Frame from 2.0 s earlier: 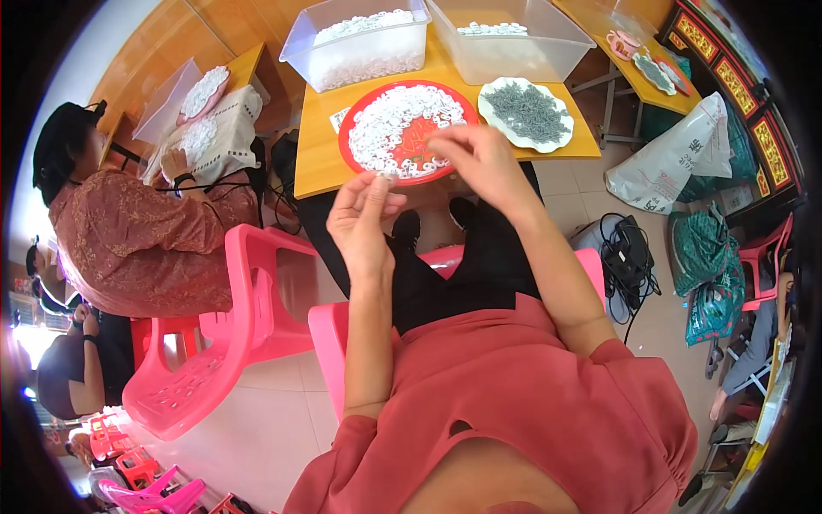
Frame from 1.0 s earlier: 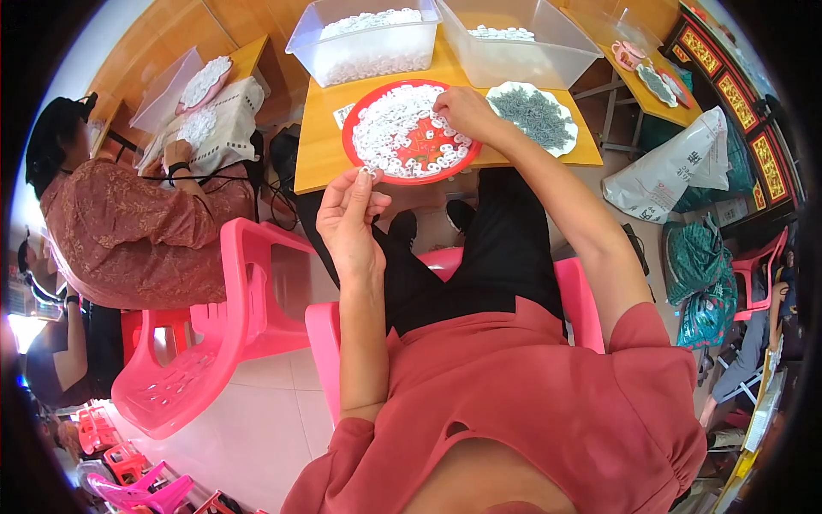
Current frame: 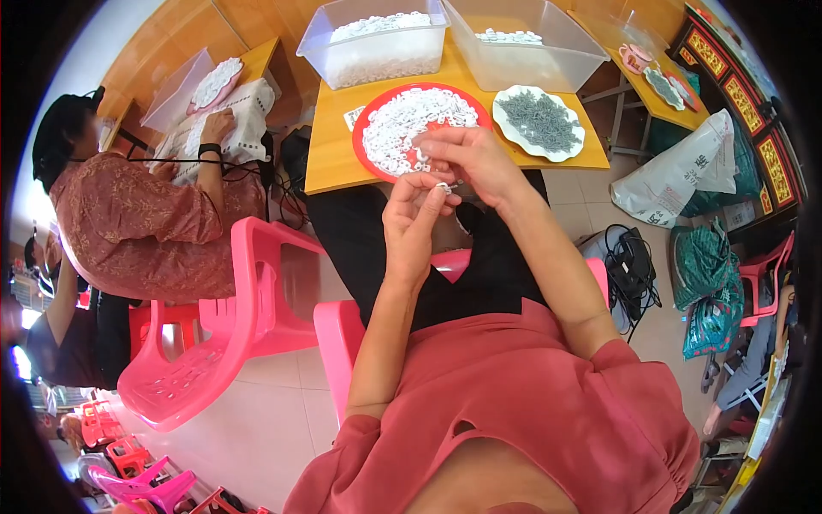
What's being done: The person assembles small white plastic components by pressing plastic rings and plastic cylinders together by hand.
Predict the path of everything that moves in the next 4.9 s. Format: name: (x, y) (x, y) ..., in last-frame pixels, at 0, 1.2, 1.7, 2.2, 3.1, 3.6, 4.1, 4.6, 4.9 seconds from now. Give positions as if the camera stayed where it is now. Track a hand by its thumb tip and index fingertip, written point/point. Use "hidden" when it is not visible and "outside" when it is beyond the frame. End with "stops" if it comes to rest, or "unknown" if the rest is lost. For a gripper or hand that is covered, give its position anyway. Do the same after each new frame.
small white plastic shell: (444, 189) (422, 186) (425, 182) (425, 196) (424, 187) (430, 198) (425, 194) (432, 191) (433, 197)
small white plastic ring: (420, 154) (432, 168) (432, 171) (427, 191) (425, 184) hidden hidden hidden hidden
left hand: (441, 198)/(441, 193) (417, 193)/(414, 191) (419, 197)/(417, 180) (425, 208)/(439, 189) (406, 197)/(425, 175) (415, 207)/(439, 177) (406, 204)/(430, 185) (417, 202)/(437, 174) (419, 208)/(440, 184)
right hand: (428, 155)/(416, 155) (452, 178)/(444, 165) (451, 191)/(450, 171) (450, 203)/(479, 195) (436, 208)/(437, 219) (433, 220)/(454, 215) (425, 215)/(437, 203) (435, 213)/(455, 209) (434, 225)/(442, 218)

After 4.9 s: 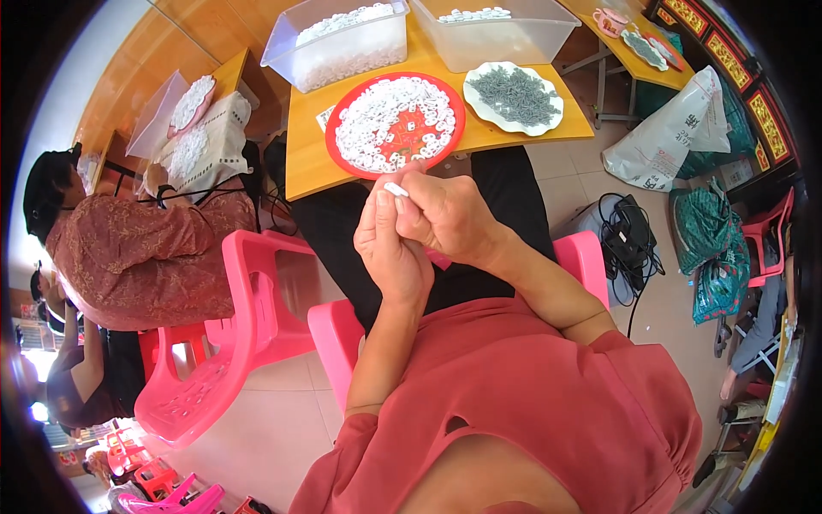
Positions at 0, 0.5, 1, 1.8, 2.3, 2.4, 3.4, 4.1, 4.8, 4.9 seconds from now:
small white plastic shell: (396, 190) (380, 186) (388, 197) (388, 208) (385, 203) (387, 212) (378, 193) (400, 202) (423, 211) (422, 216)
left hand: (383, 203)/(402, 176) (366, 199)/(381, 177) (381, 224)/(390, 179) (394, 244)/(403, 203) (374, 224)/(395, 187) (372, 234)/(398, 190) (370, 188)/(389, 162) (413, 215)/(427, 202) (432, 215)/(437, 221) (431, 218)/(438, 226)
right hand: (399, 217)/(407, 209) (401, 192)/(392, 213) (404, 206)/(396, 220) (416, 226)/(385, 221) (399, 236)/(406, 220) (400, 239)/(405, 225) (407, 185)/(402, 206) (433, 182)/(433, 209) (448, 207)/(446, 210) (447, 213)/(445, 216)

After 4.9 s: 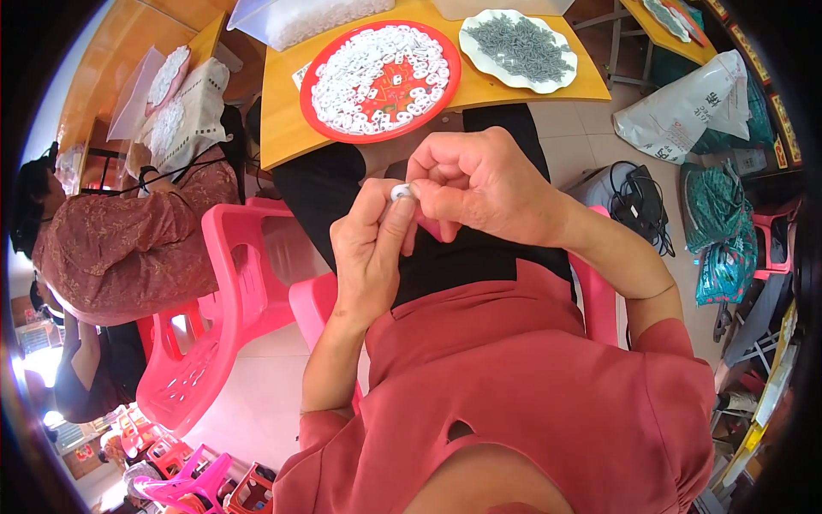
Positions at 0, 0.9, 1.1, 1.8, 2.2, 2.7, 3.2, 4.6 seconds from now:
small white plastic shell: (402, 193) (409, 199) (379, 197) (393, 197) (437, 10) (427, 9) stops
left hand: (407, 205)/(417, 212) (402, 213)/(420, 223) (368, 205)/(388, 219) (390, 214)/(397, 220) (420, 213)/(420, 210) (400, 210)/(400, 211) (360, 133)/(359, 136) (363, 150)/(367, 149)
right hand: (425, 202)/(424, 204) (422, 215)/(429, 216) (443, 164)/(439, 178) (405, 206)/(412, 205) (446, 11)/(458, 19) (424, 38)/(428, 35) (408, 79)/(407, 78) (385, 82)/(387, 82)

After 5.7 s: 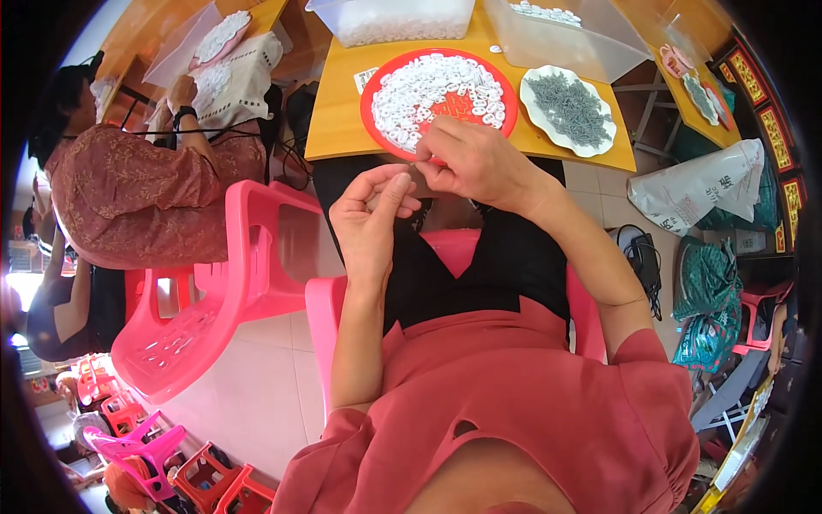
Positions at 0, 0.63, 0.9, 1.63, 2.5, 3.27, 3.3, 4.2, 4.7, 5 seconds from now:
small white plastic shell: (408, 176) (414, 180) (416, 182) (417, 187) (421, 188) (419, 181) (415, 181) stops
left hand: (405, 187)/(405, 178) (406, 193)/(415, 194) (408, 194)/(418, 191) (407, 198)/(410, 192) (415, 196)/(414, 193) (413, 195)/(414, 191) (410, 194)/(412, 190) stops
right hand: (433, 173)/(440, 167) (435, 201)/(423, 188) (438, 201)/(428, 186) (440, 200)/(431, 194) (443, 197)/(434, 193) (442, 195)/(431, 191) (441, 194)/(430, 189) (441, 101)/(419, 94) (438, 100)/(437, 99) (428, 110)/(433, 103)

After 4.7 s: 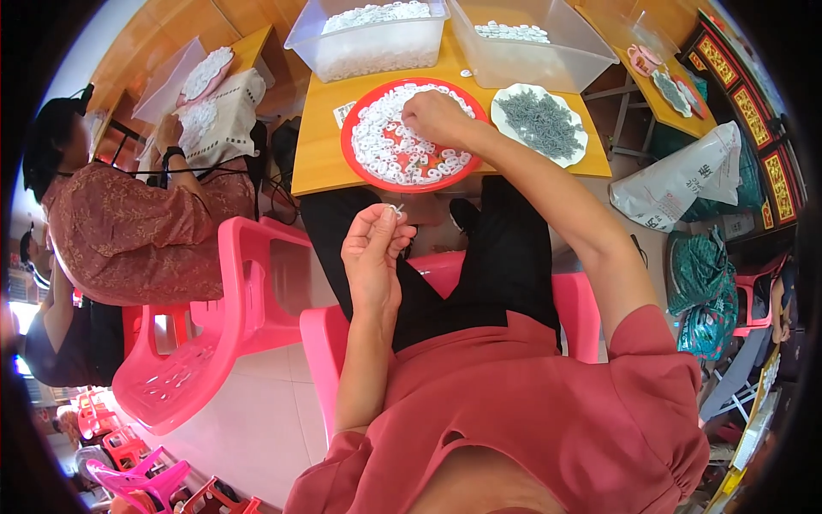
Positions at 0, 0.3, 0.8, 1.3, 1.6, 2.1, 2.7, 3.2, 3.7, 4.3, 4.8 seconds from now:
small white plastic shell: (394, 211) (393, 210) (386, 210) (397, 218) (398, 219) (409, 218) (416, 217) (405, 219) (402, 217) (405, 230) (406, 221)
small white plastic ring: hidden hidden (399, 179) (408, 206) (410, 207) (413, 210) (418, 213) (405, 216) (402, 215) hidden hidden
left hand: (389, 223)/(390, 219) (387, 222)/(389, 218) (380, 222)/(380, 219) (392, 228)/(392, 223) (394, 229)/(393, 224) (404, 230)/(402, 227) (412, 232)/(410, 218) (403, 232)/(412, 209) (390, 230)/(402, 210) (394, 238)/(416, 215) (400, 232)/(409, 205)
right hand: (414, 130)/(413, 129) (405, 141)/(410, 133) (407, 186)/(412, 200) (420, 213)/(421, 225) (421, 212)/(420, 225) (425, 226)/(429, 227) (430, 225)/(427, 228) (417, 225)/(411, 238) (414, 240)/(405, 221) (411, 256)/(420, 238) (422, 224)/(424, 254)

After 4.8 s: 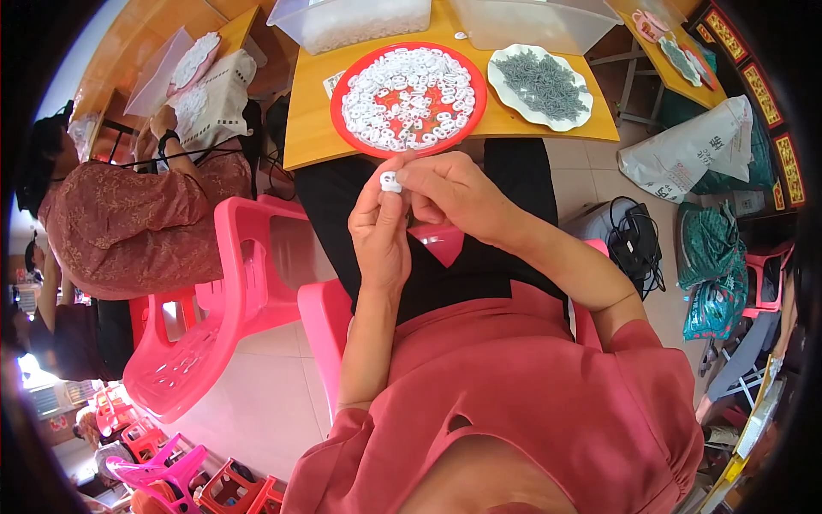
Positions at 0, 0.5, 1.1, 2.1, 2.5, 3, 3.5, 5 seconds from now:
left hand: (385, 194)/(394, 166) (382, 195)/(392, 174) (379, 198)/(389, 177) (378, 189)/(389, 179) (373, 191)/(382, 180) (378, 194)/(387, 183) (376, 191)/(383, 182) (415, 103)/(412, 100)
right hand: (407, 185)/(412, 216) (402, 185)/(414, 227) (396, 188)/(411, 233) (464, 91)/(465, 89) (440, 124)/(446, 114) (444, 127)/(440, 123) (440, 130)/(446, 124) (480, 131)/(472, 127)

